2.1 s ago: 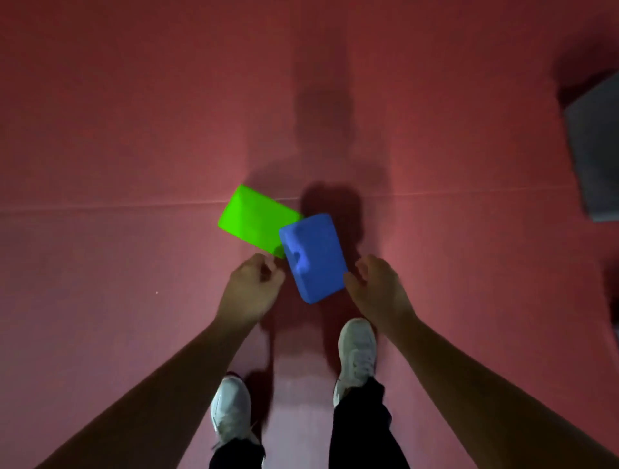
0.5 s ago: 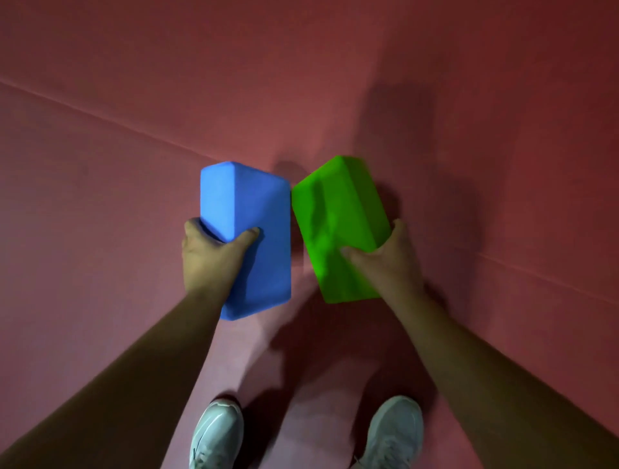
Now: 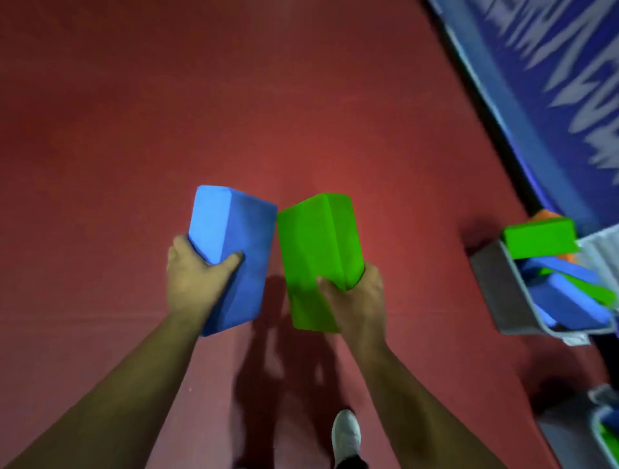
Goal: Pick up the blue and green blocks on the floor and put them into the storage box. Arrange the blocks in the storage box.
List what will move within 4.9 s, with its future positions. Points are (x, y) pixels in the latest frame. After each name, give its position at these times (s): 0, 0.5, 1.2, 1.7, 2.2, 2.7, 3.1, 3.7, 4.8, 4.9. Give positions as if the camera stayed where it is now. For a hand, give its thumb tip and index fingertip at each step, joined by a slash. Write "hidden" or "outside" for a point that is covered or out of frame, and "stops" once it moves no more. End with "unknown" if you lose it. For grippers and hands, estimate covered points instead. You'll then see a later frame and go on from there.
blue foam block: (232, 258) (591, 395) hidden hidden hidden hidden hidden hidden hidden hidden
green foam block: (321, 261) outside hidden hidden hidden hidden outside stops
left hand: (240, 254)/(198, 247) outside/(552, 335) unknown
right hand: (317, 279)/(351, 271) outside unknown

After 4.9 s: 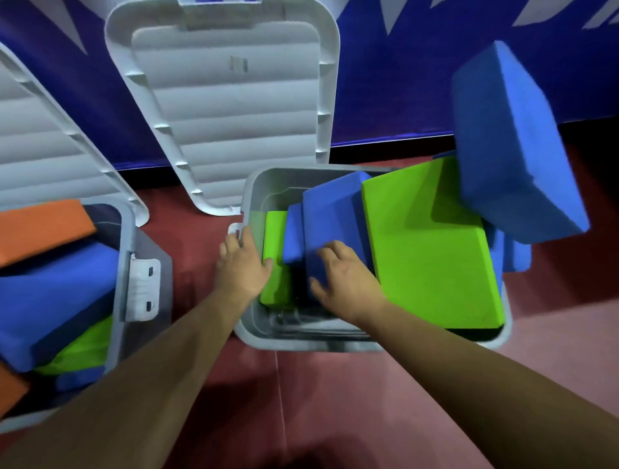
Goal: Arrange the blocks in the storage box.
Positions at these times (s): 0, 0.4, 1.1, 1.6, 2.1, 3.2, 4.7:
blue foam block: (337, 227) (329, 242) (321, 258) (333, 254) (356, 260) stops
blue foam block: (516, 145) (516, 145) (516, 145) (516, 145) (475, 158) (347, 158) (63, 216)
green foam block: (430, 247) (430, 247) (430, 247) (468, 251) (442, 278) (337, 328) outside
left hand: (266, 261)/(247, 229) (234, 298)/(229, 253) (299, 217)/(304, 222) (308, 230)/(298, 223) (485, 114)/(432, 137) (254, 159)/(283, 183) outside
right hand: (314, 281)/(322, 261) (298, 292)/(306, 275) (324, 246)/(326, 224) (356, 226)/(378, 206) (551, 143)/(567, 150) (402, 169)/(384, 173) (80, 225)/(102, 219)

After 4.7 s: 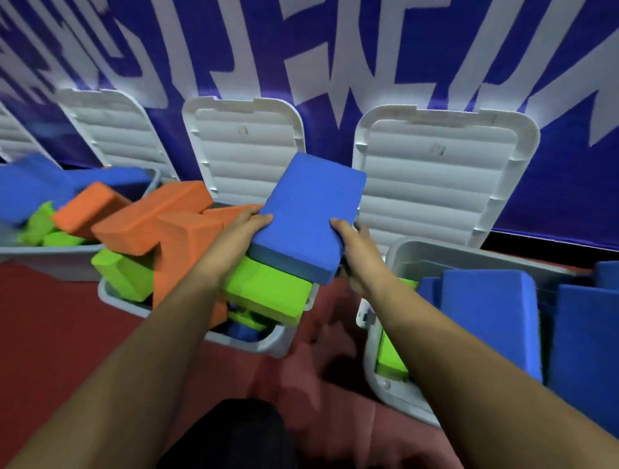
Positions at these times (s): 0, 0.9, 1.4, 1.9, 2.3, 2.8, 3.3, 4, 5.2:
blue foam block: (490, 324) (490, 324) (483, 332) (482, 322) (468, 266) (416, 226) (360, 241) (359, 257) (359, 257)
blue foam block: (308, 216) (350, 265) (357, 298) stops
green foam block: (268, 288) (319, 321) stops
green foam block: (510, 406) (510, 406) (510, 406) (510, 406) (510, 406) (510, 406) (510, 406) (500, 366) (503, 344)
left hand: (278, 219)/(279, 212) (328, 269)/(323, 249) (389, 264)/(395, 258) (464, 320)/(432, 312) (459, 286)/(432, 254) (399, 232)/(386, 216) (344, 236)/(331, 213) (502, 315)/(470, 308) (544, 287)/(524, 276)
right hand: (329, 222)/(332, 224) (345, 266)/(357, 284) (446, 281)/(455, 272) (503, 318)/(545, 314) (516, 299)/(497, 303) (449, 241)/(444, 242) (395, 241)/(397, 235) (508, 345)/(520, 350) (533, 338)/(536, 321)

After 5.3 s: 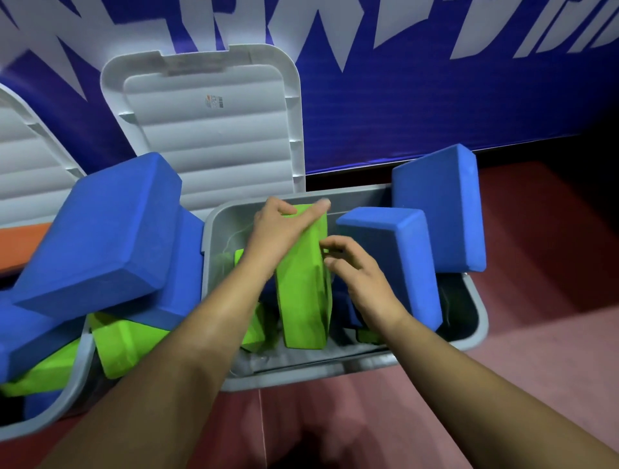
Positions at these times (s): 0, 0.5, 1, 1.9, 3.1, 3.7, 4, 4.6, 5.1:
blue foam block: (392, 266) (376, 277) (356, 230) (143, 50) (68, 147) (68, 148) (84, 124) stops
blue foam block: (241, 284) (241, 284) (241, 284) (241, 284) (241, 284) (241, 284) (241, 284) (281, 282) (308, 275)
green foam block: (304, 278) (292, 293) (292, 244) (82, 186) (88, 214) stops
left hand: (324, 201)/(299, 213) (283, 261)/(260, 242) (289, 230)/(260, 199) outside outside outside (170, 185)/(177, 162) (242, 293)/(248, 288) (271, 289)/(276, 282)
right hand: (328, 261)/(319, 247) (372, 248)/(406, 204) (354, 229)/(399, 188) (207, 18)/(237, 78) (91, 82)/(110, 125) (97, 49)/(145, 88) (258, 132)/(263, 177) (289, 283)/(300, 282) (297, 282)/(322, 246)

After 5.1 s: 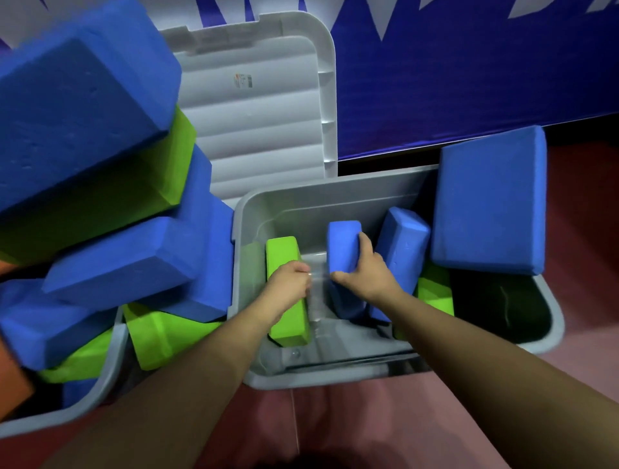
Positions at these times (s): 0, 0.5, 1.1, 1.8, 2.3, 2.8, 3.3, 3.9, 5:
blue foam block: (490, 201) (490, 201) (490, 201) (490, 201) (490, 201) (490, 201) (490, 201) (477, 221) (323, 313)
green foam block: (287, 290) (293, 275) (319, 268) (301, 254) (296, 245) stops
blue foam block: (345, 266) (357, 267) (360, 265) (333, 249) (332, 249) (330, 248) (329, 250) (331, 233) (331, 233)
blue foam block: (399, 259) (399, 259) (399, 259) (399, 259) (399, 259) (381, 272) (363, 245) (371, 238) (371, 238)
left hand: (305, 281)/(309, 273) (324, 320)/(283, 272) (332, 252)/(297, 233) (312, 252)/(291, 222) (299, 262)/(327, 231) (334, 272)/(324, 242) (331, 268)/(325, 235) (444, 177)/(436, 166) (339, 247)/(337, 244)
right hand: (333, 273)/(359, 234) (335, 278)/(349, 240) (339, 273)/(350, 236) (327, 251)/(345, 231) (342, 235)/(346, 248) (355, 253)/(382, 237) (354, 243)/(379, 219) (471, 184)/(526, 147) (323, 290)/(333, 253)

